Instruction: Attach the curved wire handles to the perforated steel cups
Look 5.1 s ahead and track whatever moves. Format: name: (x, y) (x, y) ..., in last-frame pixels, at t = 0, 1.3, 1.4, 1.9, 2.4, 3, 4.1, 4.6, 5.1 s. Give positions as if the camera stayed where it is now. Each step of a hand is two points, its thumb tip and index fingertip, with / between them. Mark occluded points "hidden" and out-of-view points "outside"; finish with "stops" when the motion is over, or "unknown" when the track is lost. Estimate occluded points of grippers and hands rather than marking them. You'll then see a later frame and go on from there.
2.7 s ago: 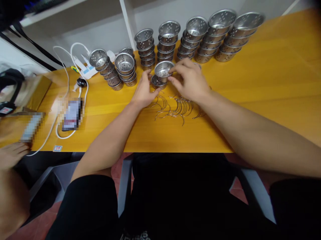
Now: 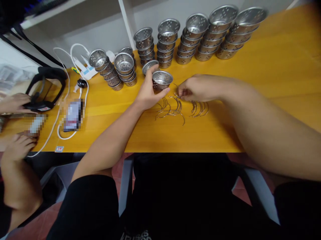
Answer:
curved wire handle: (177, 96) (176, 67) (176, 69) (172, 72) (171, 75) (173, 69) (171, 75) stops
left hand: (166, 86)/(158, 64) (165, 90)/(156, 67) (165, 90)/(156, 67) (164, 89)/(160, 67) (167, 92)/(159, 68) (172, 89)/(163, 67) (172, 93)/(165, 68) (172, 91)/(168, 68) unknown
right hand: (183, 97)/(183, 99) (177, 67)/(179, 70) (172, 69)/(177, 72) (167, 74)/(178, 75) (167, 76)/(174, 78) (168, 70)/(177, 73) (161, 77)/(173, 79) (162, 77)/(173, 78) (163, 76)/(174, 77)

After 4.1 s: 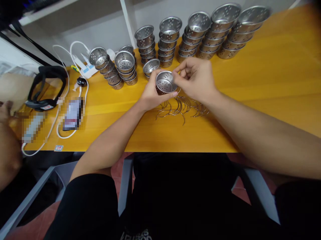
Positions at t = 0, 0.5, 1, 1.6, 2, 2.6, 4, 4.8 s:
curved wire handle: (172, 74) (172, 74) (174, 73) (172, 76) (172, 76) (171, 79) (178, 81) (173, 84)
right hand: (162, 76)/(174, 78) (163, 76)/(174, 78) (163, 75)/(175, 76) (162, 77)/(174, 78) (161, 79)/(175, 79) (160, 79)/(171, 77) (170, 80)/(171, 82) (171, 91)/(175, 85)

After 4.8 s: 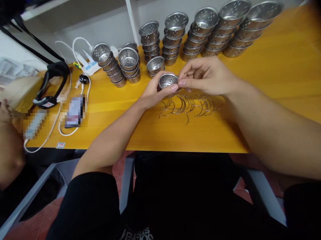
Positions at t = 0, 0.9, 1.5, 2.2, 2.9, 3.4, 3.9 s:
perforated steel cup: (155, 64) (155, 64) (155, 64) (157, 65) (164, 74) (161, 75) hidden
perforated steel cup: (168, 82) (167, 82) (164, 79) (187, 48) (172, 58) (164, 64) (158, 61)
left hand: (178, 88)/(173, 77) (177, 91)/(171, 74) (173, 87)/(166, 69) (163, 82)/(160, 67) (171, 78)/(160, 60) (164, 75)/(156, 60) (164, 81)/(155, 56)
right hand: (176, 89)/(179, 83) (172, 95)/(175, 86) (169, 92)/(164, 86) (182, 66)/(183, 64) (169, 75)/(171, 65) (167, 79)/(170, 61) (164, 97)/(158, 86)

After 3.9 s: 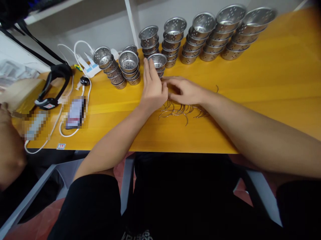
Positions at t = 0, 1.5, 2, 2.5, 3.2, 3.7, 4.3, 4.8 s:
perforated steel cup: (130, 49) hidden (124, 33) (179, 47) (159, 74) (158, 73) (164, 79) (170, 89)
perforated steel cup: hidden hidden hidden (190, 52) (176, 79) (186, 65) (189, 70) (189, 70)
perforated steel cup: hidden hidden hidden (187, 49) (171, 76) (160, 83) (159, 88) (186, 75)
left hand: (164, 83)/(155, 58) (148, 66)/(139, 60) (151, 53)/(142, 35) (175, 65)/(177, 16) (173, 82)/(154, 53) (173, 82)/(154, 54) (169, 91)/(162, 69) (179, 97)/(172, 73)
right hand: (164, 99)/(158, 87) (167, 93)/(164, 88) (167, 92)/(164, 89) (172, 81)/(190, 32) (165, 95)/(162, 70) (174, 81)/(181, 54) (179, 77)/(183, 51) (177, 82)/(175, 63)

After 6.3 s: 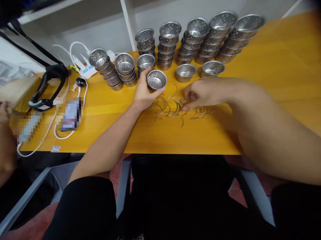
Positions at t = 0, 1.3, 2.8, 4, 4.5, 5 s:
perforated steel cup: (156, 81) (156, 78) (166, 85) (163, 84) (159, 82) (159, 82)
curved wire handle: (182, 107) (179, 86) (172, 78) (167, 85) hidden hidden
left hand: (164, 87)/(152, 67) (163, 85)/(154, 65) (176, 97)/(167, 75) (173, 92)/(166, 75) (169, 86)/(160, 71) (168, 86)/(157, 68)
right hand: (183, 108)/(192, 102) (188, 88)/(184, 88) (163, 78)/(173, 79) (163, 94)/(171, 88) (164, 89)/(166, 84) (164, 93)/(162, 87)

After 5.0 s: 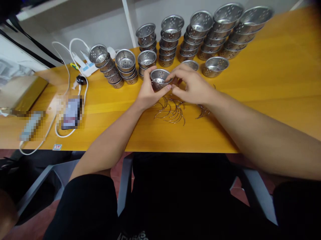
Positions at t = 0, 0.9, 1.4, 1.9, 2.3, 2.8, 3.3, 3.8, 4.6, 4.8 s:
perforated steel cup: (160, 79) (165, 72) (164, 66) stops
perforated steel cup: (190, 66) (185, 69) (184, 66) (160, 77) (161, 78) (161, 79) (159, 81) (161, 79) (163, 82) (164, 82)
curved wire handle: hidden hidden hidden hidden hidden hidden (175, 98) (175, 91) (175, 69) (173, 75)
left hand: (170, 84)/(158, 65) (161, 87)/(161, 81) (164, 91)/(164, 79) (167, 87)/(159, 72) (166, 86)/(159, 71) (169, 86)/(160, 70) (170, 87)/(159, 71) (168, 87)/(161, 65) (174, 90)/(163, 68) (175, 90)/(165, 68)
right hand: (165, 90)/(163, 84) (175, 73)/(177, 68) (186, 72)/(181, 72) (181, 86)/(181, 85) (181, 100)/(178, 103) (180, 104)/(180, 105) (180, 101)/(181, 101) (180, 89)/(174, 91) (170, 71)/(167, 62) (168, 74)/(168, 76)

